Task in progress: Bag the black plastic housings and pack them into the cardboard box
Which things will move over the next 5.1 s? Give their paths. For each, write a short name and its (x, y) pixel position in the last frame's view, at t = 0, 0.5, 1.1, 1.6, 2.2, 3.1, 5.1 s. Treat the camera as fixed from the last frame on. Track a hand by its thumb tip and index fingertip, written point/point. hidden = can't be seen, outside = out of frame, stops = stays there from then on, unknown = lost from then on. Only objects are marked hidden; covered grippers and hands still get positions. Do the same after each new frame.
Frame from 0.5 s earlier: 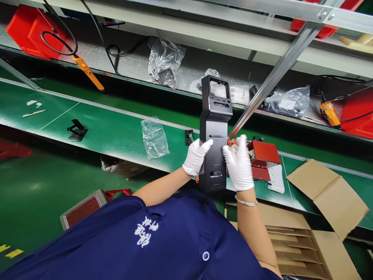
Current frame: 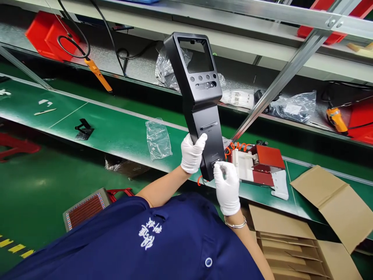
black plastic housing: (201, 110) (207, 115) (203, 115) (210, 119) (201, 119) (206, 117) (212, 156)
left hand: (207, 133)/(206, 132) (208, 135)/(207, 135) (205, 132)/(202, 134) (210, 139)/(209, 138) (205, 134)/(201, 139) (209, 135)/(206, 138) (206, 137)/(214, 138)
right hand: (218, 165)/(216, 165) (218, 161)/(221, 150) (217, 169)/(215, 166) (222, 163)/(222, 152) (216, 172)/(214, 166) (216, 176)/(215, 169) (214, 193)/(209, 190)

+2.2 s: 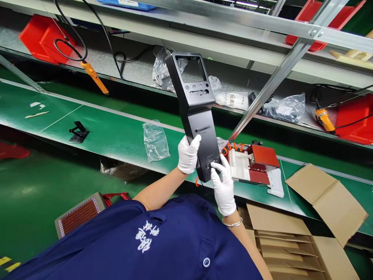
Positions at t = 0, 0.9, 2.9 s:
black plastic housing: (198, 119) (203, 118) (209, 155)
left hand: (202, 133)/(198, 138) (205, 134)/(203, 137) (203, 136)/(210, 137)
right hand: (213, 170)/(211, 164) (213, 173)/(212, 167) (212, 191)/(207, 188)

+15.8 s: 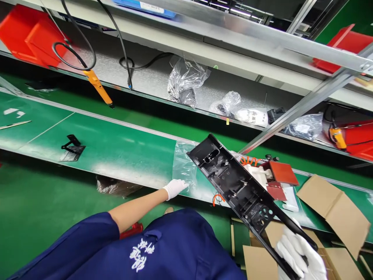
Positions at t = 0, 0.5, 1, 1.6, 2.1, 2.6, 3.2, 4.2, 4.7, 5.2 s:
black plastic housing: hidden hidden (230, 203) (223, 202) (224, 205) (225, 208) (221, 203) (190, 180) (178, 170) (189, 165)
clear plastic bag: (185, 165) (180, 157) (179, 157) (178, 161) (181, 164) (177, 165) (180, 166) (187, 176) (178, 165) (189, 163)
left hand: (180, 187)/(187, 186) (182, 181)/(187, 174) (183, 169)/(182, 175) (185, 174)/(185, 180) (192, 176)/(187, 183) (192, 174)/(188, 183) (193, 178)/(188, 186) (188, 210)/(182, 213) (178, 158)/(177, 149) (189, 166)/(189, 150)

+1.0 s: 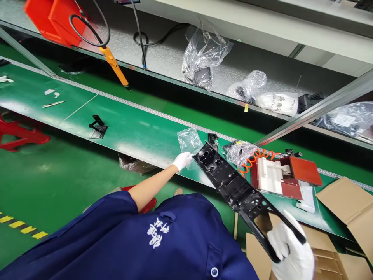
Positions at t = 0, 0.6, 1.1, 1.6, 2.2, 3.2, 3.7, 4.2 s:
black plastic housing: (239, 193) (231, 191) (232, 194) (232, 197) (229, 192) (199, 166) (188, 155) (199, 150)
clear plastic bag: (190, 143) (188, 146) (191, 149) (188, 150) (190, 151) (197, 161) (189, 150) (199, 149)
left hand: (193, 155)/(192, 161) (195, 160)/(194, 166) (201, 162)/(196, 169) (202, 161)/(197, 169) (202, 165)/(197, 172) (196, 194)/(190, 195) (188, 143)/(188, 134) (199, 151)/(200, 135)
right hand: (283, 225)/(282, 213) (263, 212)/(264, 203) (262, 212)/(263, 208) (267, 217)/(271, 222) (263, 211)/(262, 204) (204, 174)/(216, 164) (175, 191)/(168, 187) unknown

